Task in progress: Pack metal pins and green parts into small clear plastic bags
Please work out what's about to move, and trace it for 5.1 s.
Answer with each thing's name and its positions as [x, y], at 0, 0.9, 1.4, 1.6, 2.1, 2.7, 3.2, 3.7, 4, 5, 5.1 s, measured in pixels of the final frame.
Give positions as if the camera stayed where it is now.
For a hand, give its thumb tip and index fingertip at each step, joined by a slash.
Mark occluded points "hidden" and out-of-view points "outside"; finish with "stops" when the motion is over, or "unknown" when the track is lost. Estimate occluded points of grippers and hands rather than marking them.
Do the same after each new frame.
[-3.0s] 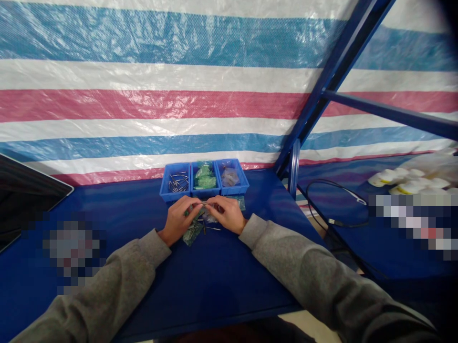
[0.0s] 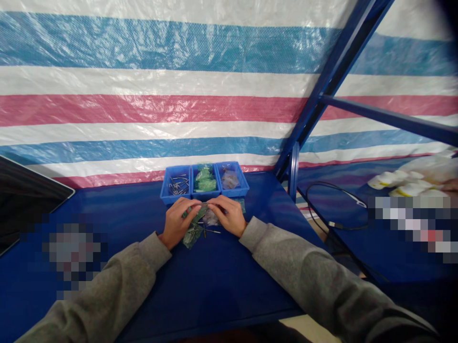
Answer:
small clear plastic bag: [204, 207] [205, 203] [204, 204] [202, 204] [204, 205] [205, 207] [204, 206] [203, 205] [203, 206] [228, 179] [229, 177]
left hand: [199, 209]/[201, 205] [198, 209]/[196, 205] [197, 208]/[200, 205] [193, 206]/[199, 200] [197, 206]/[199, 203] [200, 209]/[200, 207] [198, 209]/[200, 206] [196, 208]/[200, 206] [196, 208]/[200, 206] [192, 205]/[194, 198] [192, 206]/[194, 199]
right hand: [212, 208]/[206, 206] [217, 203]/[209, 196] [214, 207]/[205, 201] [212, 207]/[205, 201] [211, 209]/[206, 206] [214, 205]/[208, 205] [212, 207]/[208, 207] [211, 208]/[208, 208] [211, 209]/[207, 209] [233, 177]/[231, 175] [228, 180]/[226, 179]

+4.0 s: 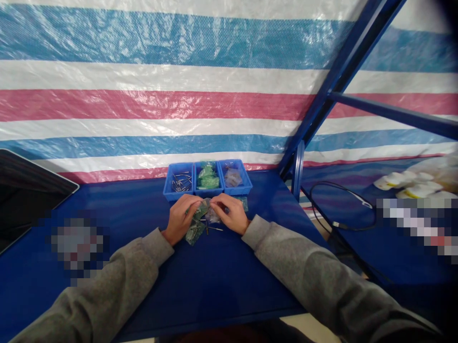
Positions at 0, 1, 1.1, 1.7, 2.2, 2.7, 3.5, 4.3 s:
small clear plastic bag: [206, 203] [231, 177] [232, 175] hidden hidden hidden hidden hidden
thin metal pin: [215, 229] [215, 229] [215, 229] [214, 227] [211, 220] [213, 203] [211, 199] [210, 199]
left hand: [199, 205]/[203, 203] [195, 203]/[197, 196] [195, 203]/[197, 196] [196, 202]/[198, 197] [197, 203]/[201, 200] [198, 204]/[202, 202] [200, 204]/[204, 199] [204, 206]/[205, 203]
right hand: [214, 206]/[210, 206] [237, 175]/[235, 173] [232, 178]/[229, 177] [220, 228]/[220, 226] [218, 217]/[218, 216] [217, 201]/[219, 204] [218, 197]/[217, 199] [217, 198]/[214, 199]

